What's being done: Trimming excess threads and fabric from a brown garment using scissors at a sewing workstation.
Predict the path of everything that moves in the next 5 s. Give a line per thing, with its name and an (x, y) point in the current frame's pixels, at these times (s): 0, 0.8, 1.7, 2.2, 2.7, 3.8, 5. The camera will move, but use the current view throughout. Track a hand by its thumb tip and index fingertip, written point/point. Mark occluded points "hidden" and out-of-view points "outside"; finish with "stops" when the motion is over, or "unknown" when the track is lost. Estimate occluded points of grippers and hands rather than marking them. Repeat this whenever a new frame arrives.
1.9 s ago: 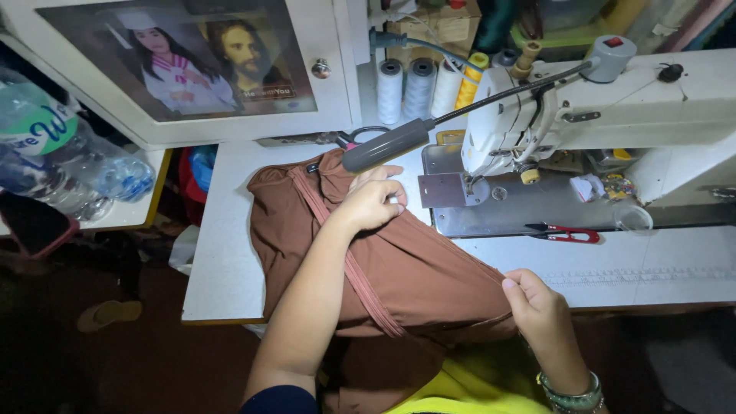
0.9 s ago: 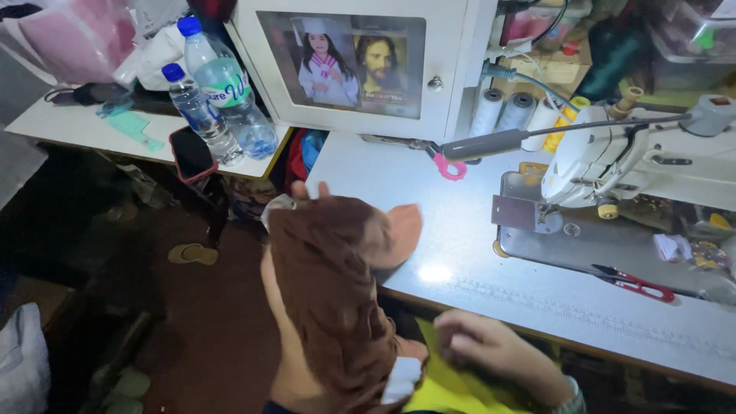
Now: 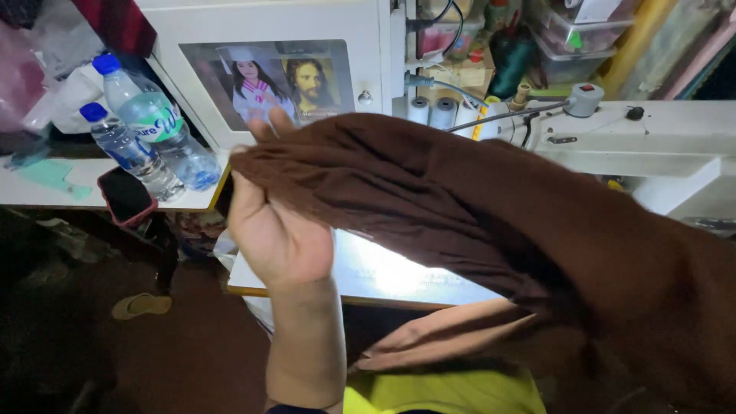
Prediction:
brown zippered garment: (506, 224) (376, 287) (413, 269) (234, 329) (431, 290) (404, 273) (413, 271)
left hand: (239, 158)/(251, 132) (328, 245)/(346, 224) (417, 304)/(425, 296) (199, 334)/(197, 312) (144, 133)/(144, 121) (425, 212)/(422, 211) (437, 209)/(437, 195)
right hand: (384, 222)/(387, 198) (444, 312)/(428, 304) (479, 242)/(472, 250) (430, 401)/(441, 393) (605, 357)/(593, 348) (521, 309)/(511, 295) (520, 292)/(519, 299)

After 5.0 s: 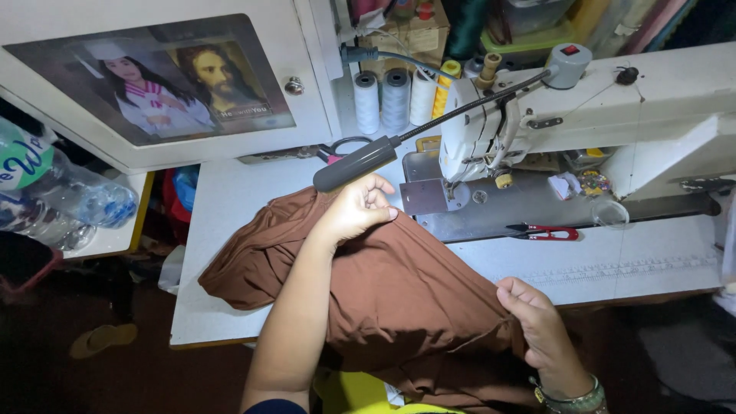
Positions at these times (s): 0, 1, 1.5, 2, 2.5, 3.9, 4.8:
brown zippered garment: (379, 287) (369, 287) (368, 288) (348, 300) (340, 326) (16, 314) (240, 274)
left hand: (396, 212)/(394, 194) (373, 224)/(394, 212) (383, 219)/(385, 219) (354, 240)/(355, 240) (325, 280)/(332, 275) unknown
right hand: (498, 291)/(497, 300) (486, 307)/(472, 278) (486, 309)/(473, 283) (485, 302)/(477, 284) (474, 330)/(463, 327) (88, 226)/(101, 204) (392, 308)/(386, 304)

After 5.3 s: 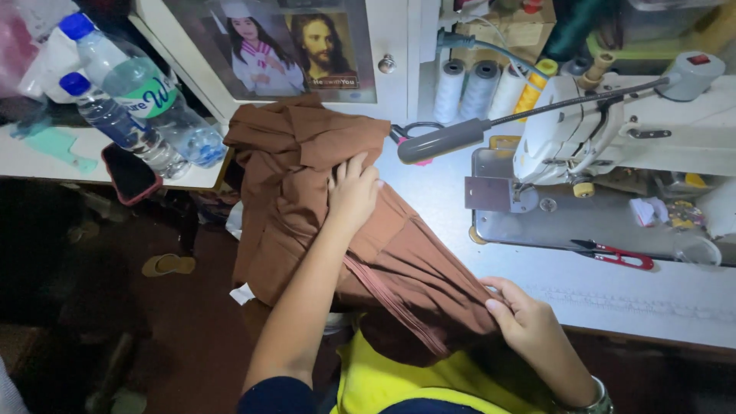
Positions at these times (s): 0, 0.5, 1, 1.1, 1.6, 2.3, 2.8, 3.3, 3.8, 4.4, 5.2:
brown zippered garment: (316, 224) (350, 229) (346, 222) (321, 209) (321, 214) (318, 209) (316, 209) (316, 212) (321, 218) (325, 215) (332, 217)
left hand: (378, 183)/(372, 182) (368, 158)/(361, 155) (396, 191)/(401, 170) (413, 221)/(422, 197) (414, 207)/(422, 202) (406, 209)/(410, 207) (405, 205)/(409, 199) (407, 208)/(415, 185) (411, 210)/(411, 193) (420, 188)/(411, 170) (443, 241)/(422, 197)
right hand: (492, 304)/(481, 284) (486, 244)/(481, 226) (471, 303)/(480, 297) (479, 304)/(483, 310) (498, 283)/(497, 275) (467, 298)/(474, 271) (476, 291)/(472, 284) (437, 251)/(442, 216) (443, 247)/(434, 225) (446, 242)/(438, 223) (421, 157)/(421, 153)

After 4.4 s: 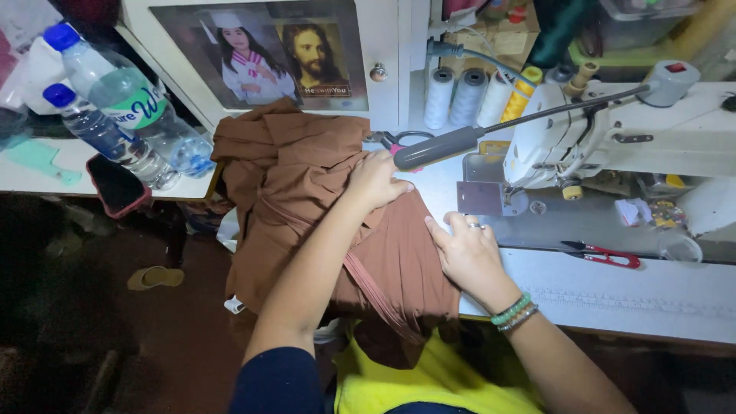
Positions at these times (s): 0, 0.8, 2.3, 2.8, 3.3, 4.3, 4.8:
large pink-handled scissors: (377, 138) (380, 136) hidden (525, 369) (509, 348) (497, 341) (498, 343)
left hand: (411, 189)/(402, 171) (435, 241)/(413, 199) (452, 281)/(422, 216) stops
right hand: (439, 242)/(430, 224) (411, 159)/(411, 155) unknown

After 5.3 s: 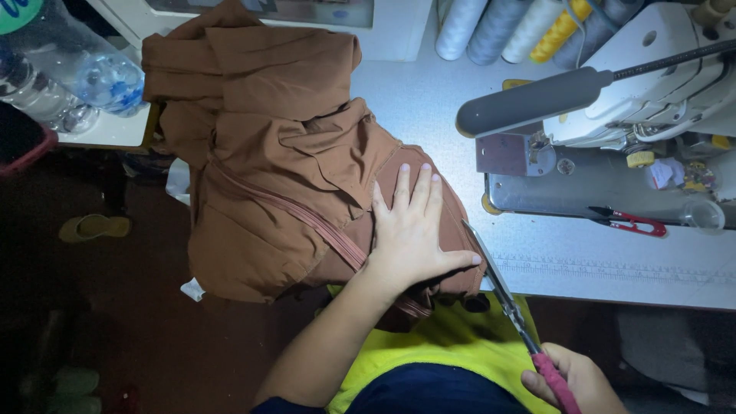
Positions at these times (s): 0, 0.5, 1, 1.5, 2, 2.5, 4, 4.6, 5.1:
large pink-handled scissors: (512, 310) (508, 302) (508, 301) (510, 303) (508, 302) (503, 286) (502, 280) (495, 263) (495, 260)
right hand: (516, 369)/(544, 381) (515, 354)/(515, 363) (513, 352)/(538, 366) (514, 357)/(546, 370) (511, 356)/(540, 371) (511, 342)/(535, 353) (501, 329)/(517, 339) (500, 308)/(522, 321) (500, 303)/(531, 315)

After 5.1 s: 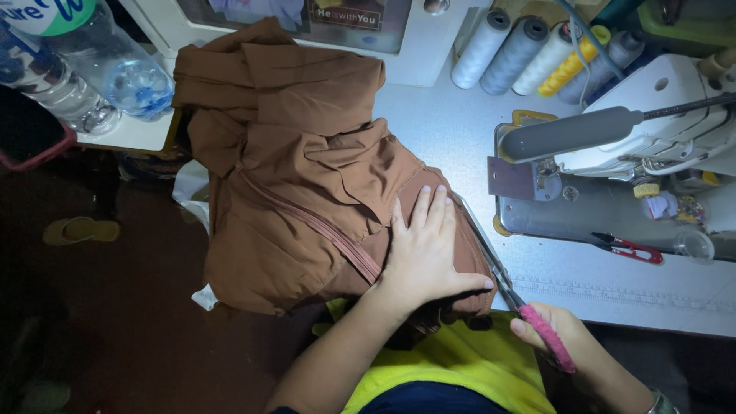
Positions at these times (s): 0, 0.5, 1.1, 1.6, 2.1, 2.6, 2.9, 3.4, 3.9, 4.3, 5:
large pink-handled scissors: (503, 279) (502, 281) (501, 276) (501, 275) (496, 270) (493, 262) (493, 263) (493, 263) (488, 255) (485, 249) (482, 246)
left hand: (495, 286)/(448, 198) (494, 286)/(447, 197) (427, 180)/(435, 173) (427, 164)/(429, 177) (425, 165)/(425, 170) (423, 166)/(423, 172) (425, 166)/(421, 175) (425, 167)/(421, 174) (421, 166)/(421, 172) (419, 165)/(419, 174) (420, 161)/(421, 169)
right hand: (508, 322)/(537, 334) (505, 324)/(528, 339) (503, 322)/(518, 333) (509, 319)/(535, 332) (511, 310)/(533, 325) (501, 306)/(533, 318) (500, 309)/(531, 319) (496, 311)/(532, 321) (496, 297)/(524, 312) (489, 287)/(516, 302) (484, 281)/(510, 299)

